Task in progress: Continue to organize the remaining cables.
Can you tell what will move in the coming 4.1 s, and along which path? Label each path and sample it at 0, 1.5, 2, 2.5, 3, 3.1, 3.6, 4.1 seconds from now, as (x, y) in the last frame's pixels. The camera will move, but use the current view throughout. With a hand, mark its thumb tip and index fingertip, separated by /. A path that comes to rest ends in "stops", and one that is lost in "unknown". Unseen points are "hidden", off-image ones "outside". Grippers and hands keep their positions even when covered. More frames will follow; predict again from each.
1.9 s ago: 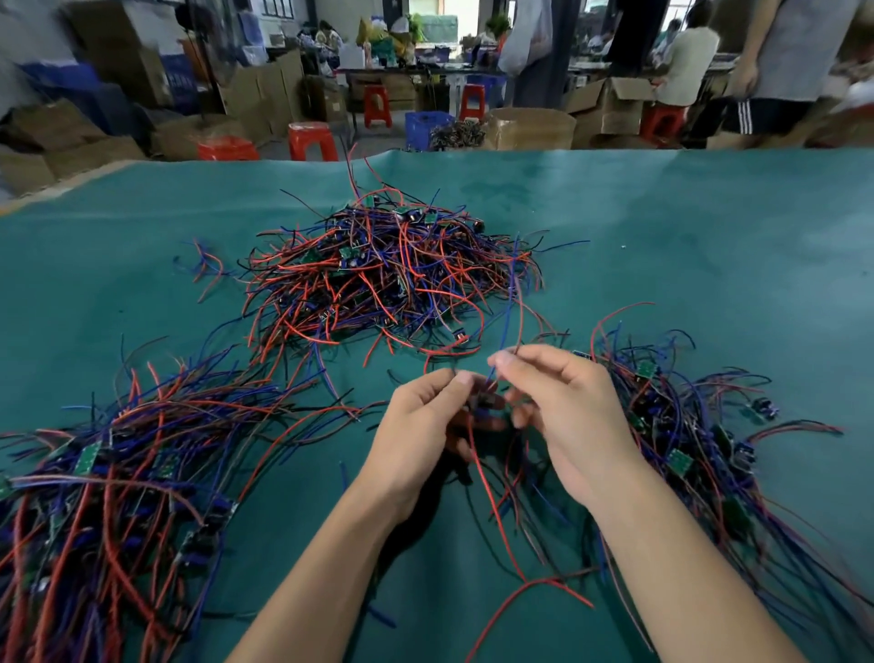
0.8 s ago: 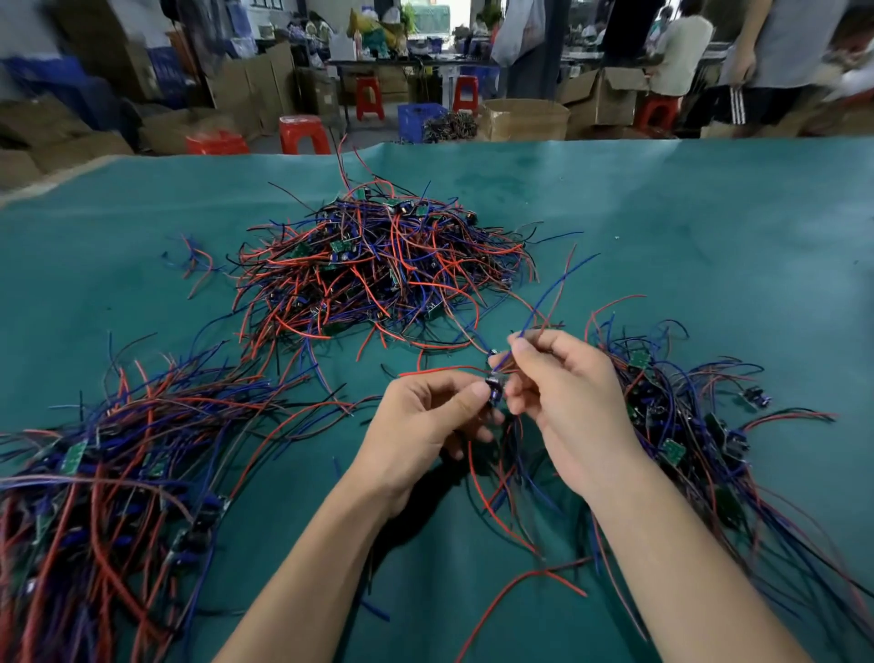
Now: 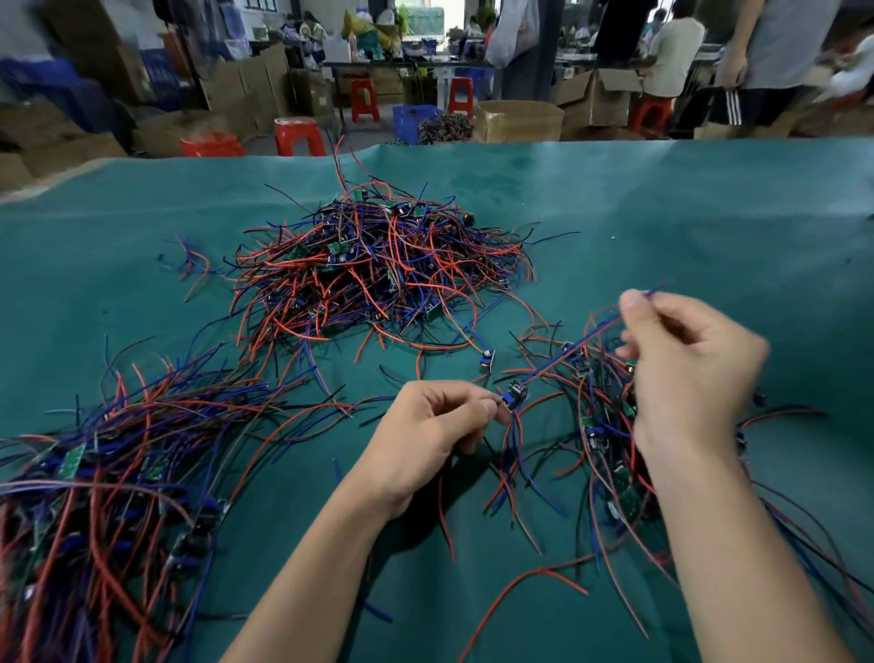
small circuit board with red and blue wires: hidden hidden (587, 293) (495, 358) (489, 382) (494, 377) (493, 382) (491, 374)
left hand: (495, 405)/(511, 423) (450, 389)/(459, 394) (448, 398)/(470, 389) (482, 366)/(498, 386) (478, 384)/(487, 403) (481, 385)/(486, 403) (476, 382)/(489, 399) (471, 378)/(479, 395)
right hand: (632, 291)/(627, 300) (386, 316)/(388, 309) (591, 283)/(597, 263) (495, 375)/(487, 334) (481, 379)/(483, 356) (489, 381)/(492, 349) (484, 362)/(479, 372) (506, 362)/(509, 360)

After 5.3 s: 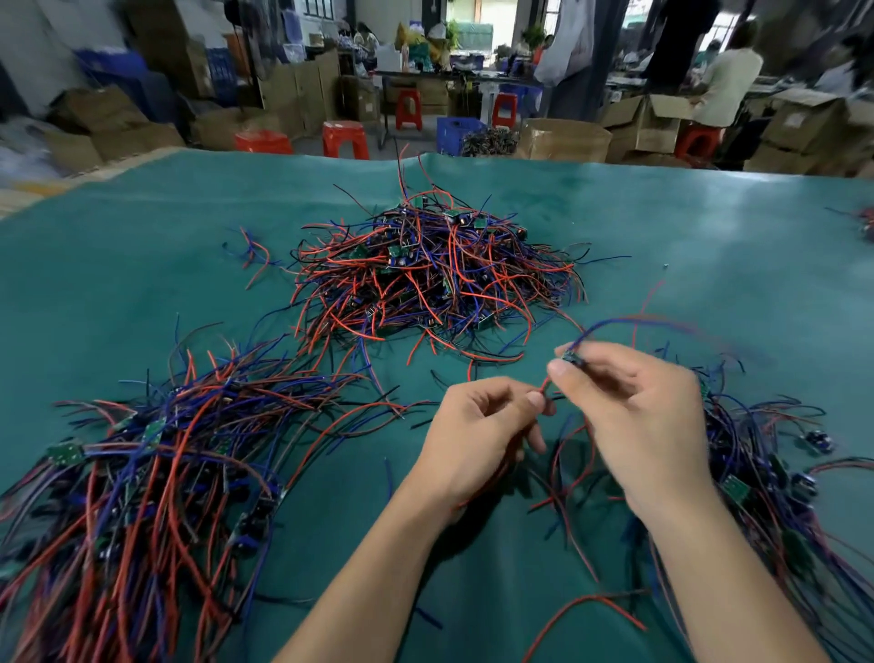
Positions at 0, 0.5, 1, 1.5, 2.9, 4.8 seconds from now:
small circuit board with red and blue wires: (572, 360) (408, 216) (216, 408) stops
small circuit board with red and blue wires: hidden hidden hidden (470, 323) (545, 403) (535, 386)
left hand: (537, 392)/(550, 413) (543, 415)/(559, 406) (490, 391)/(505, 397) (478, 367)/(492, 373) (538, 384)/(535, 417) (524, 385)/(544, 397)
right hand: (558, 363)/(560, 354) (388, 177)/(382, 240) (445, 353)/(450, 335) (521, 333)/(533, 357) (544, 388)/(547, 389) (534, 363)/(540, 352)

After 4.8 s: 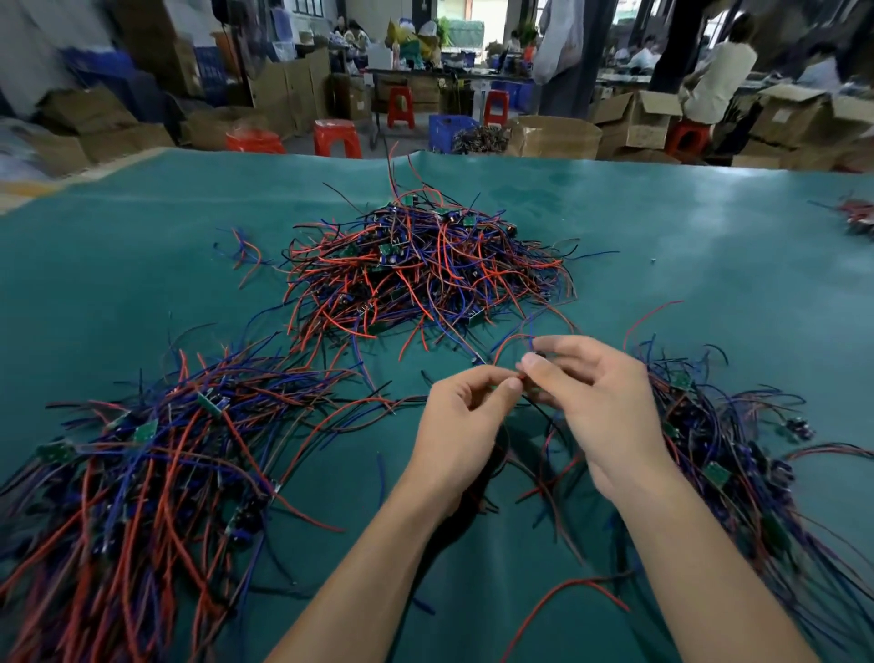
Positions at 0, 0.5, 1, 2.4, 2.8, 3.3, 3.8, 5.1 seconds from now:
small circuit board with red and blue wires: (524, 379) (572, 125) (169, 426) stops
small circuit board with red and blue wires: (478, 360) (478, 360) hidden (509, 379) (527, 378) (602, 335) (534, 369) (520, 378)
left hand: (514, 378)/(533, 389) (529, 400)/(541, 416) (481, 402)/(496, 404) (523, 400)/(531, 374) (527, 394)/(525, 371) (485, 361)/(511, 363) (539, 388)/(543, 382) (516, 381)/(523, 360)
right hand: (523, 356)/(529, 345) (564, 131)/(593, 119) (453, 355)/(454, 351) (509, 378)/(524, 354) (533, 359)/(552, 343) (598, 322)/(593, 315) (543, 353)/(560, 341) (545, 350)/(546, 348)

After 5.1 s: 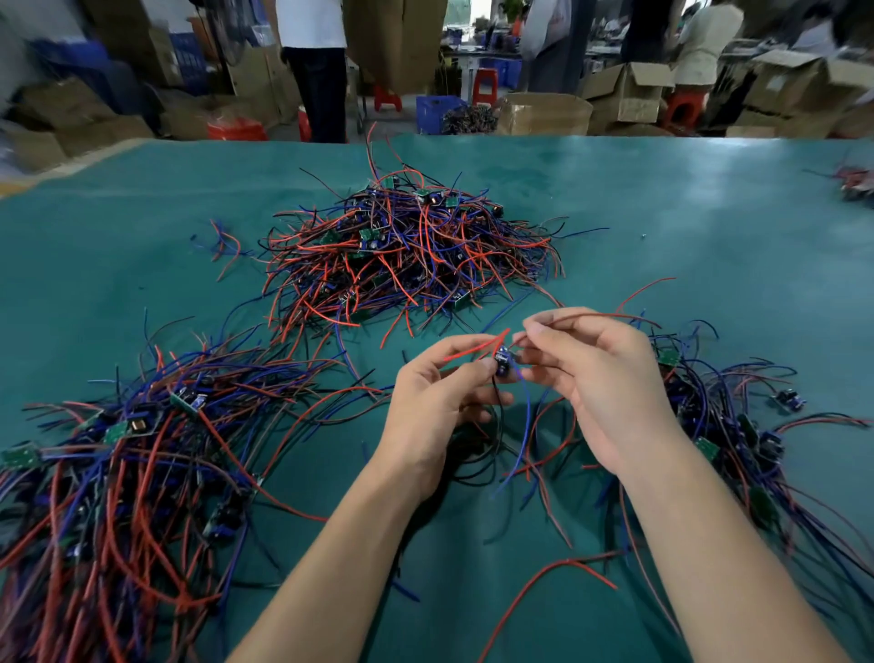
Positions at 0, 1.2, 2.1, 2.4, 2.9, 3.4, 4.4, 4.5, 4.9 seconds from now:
small circuit board with red and blue wires: (503, 361) (505, 353) (487, 337) (558, 298) (354, 362) (146, 427) stops
small circuit board with red and blue wires: hidden hidden hidden hidden hidden hidden (476, 341) (507, 354) (510, 361)
left hand: (498, 364)/(505, 342) (506, 375)/(508, 376) (482, 353)/(486, 357) (515, 370)/(513, 390) unknown
right hand: (528, 331)/(529, 329) (498, 358)/(499, 333) (550, 302)/(542, 324) (545, 305)/(550, 301) unknown

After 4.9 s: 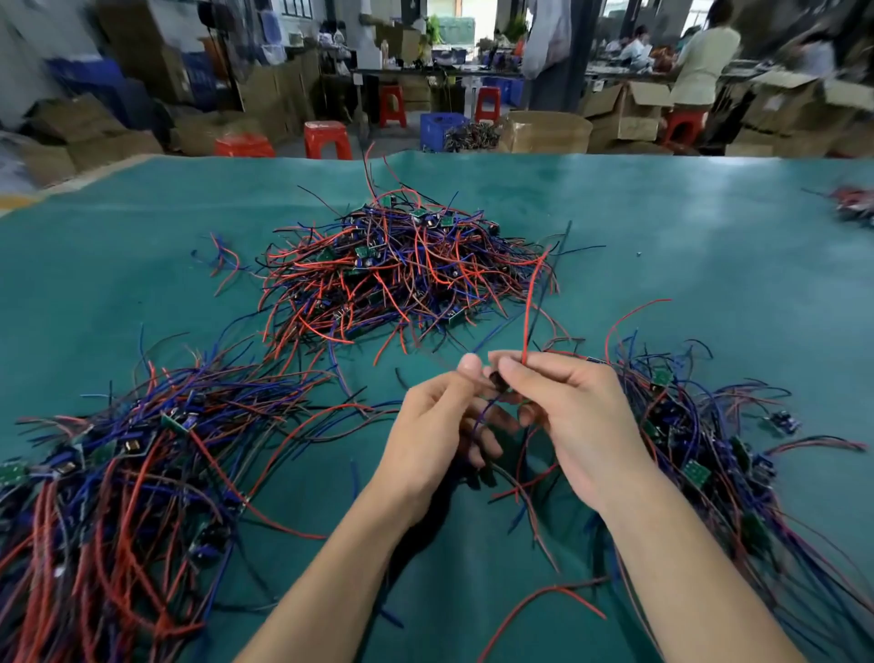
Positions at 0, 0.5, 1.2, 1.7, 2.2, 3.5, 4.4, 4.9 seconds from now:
small circuit board with red and blue wires: (498, 381) (516, 387) (495, 367) (489, 134) (13, 534) stops
small circuit board with red and blue wires: hidden hidden hidden hidden hidden (491, 381) (514, 395) (511, 368)
left hand: (479, 361)/(501, 399) (507, 403)/(505, 406) (497, 389)/(497, 404) (512, 422)/(517, 433) (485, 417)/(499, 413) (484, 396)/(487, 380) (504, 407)/(508, 407) (497, 392)/(499, 397)
right hand: (500, 363)/(489, 360) (548, 349)/(540, 358) (487, 375)/(491, 372) (487, 145)/(490, 131) (325, 299)/(326, 274) (468, 426)/(490, 435) (581, 346)/(564, 349) (481, 375)/(492, 369)

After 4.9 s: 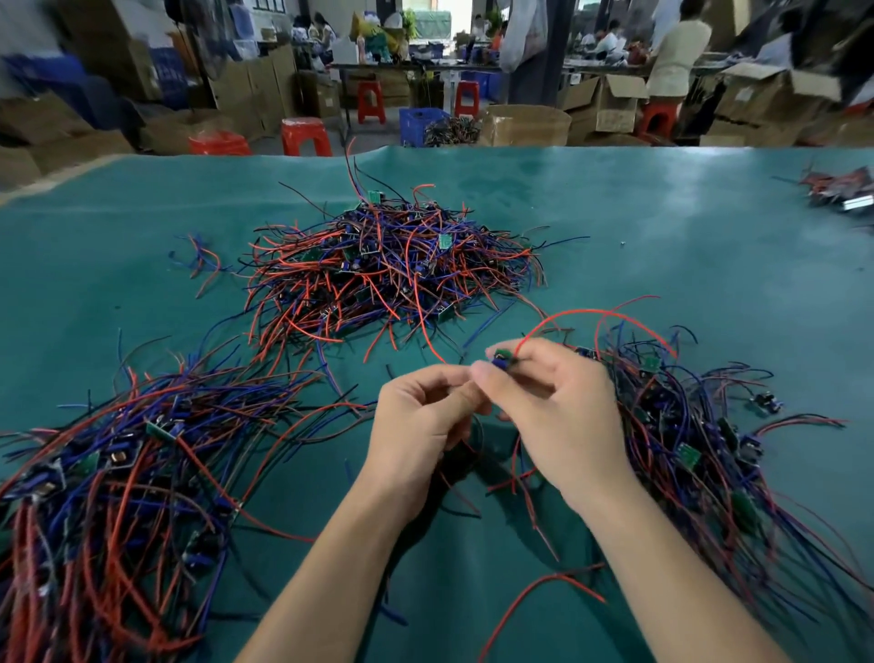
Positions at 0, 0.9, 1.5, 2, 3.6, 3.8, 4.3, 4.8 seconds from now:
small circuit board with red and blue wires: (503, 360) (43, 482) stops
small circuit board with red and blue wires: hidden hidden hidden (475, 257) (469, 355) (478, 370) (571, 221) (261, 424)
left hand: (490, 384)/(493, 388) (481, 397)/(494, 390) (474, 394)/(487, 386) (470, 398)/(486, 387) (459, 374)/(482, 386) (477, 380)/(494, 398) (482, 390)/(502, 407) (477, 394)/(487, 392)
right hand: (474, 367)/(484, 361) (441, 280)/(431, 266) (457, 279)/(452, 272) (468, 245)/(466, 245) (582, 304)/(580, 313) (476, 352)/(485, 382) (576, 185)/(555, 191) (385, 275)/(384, 265)

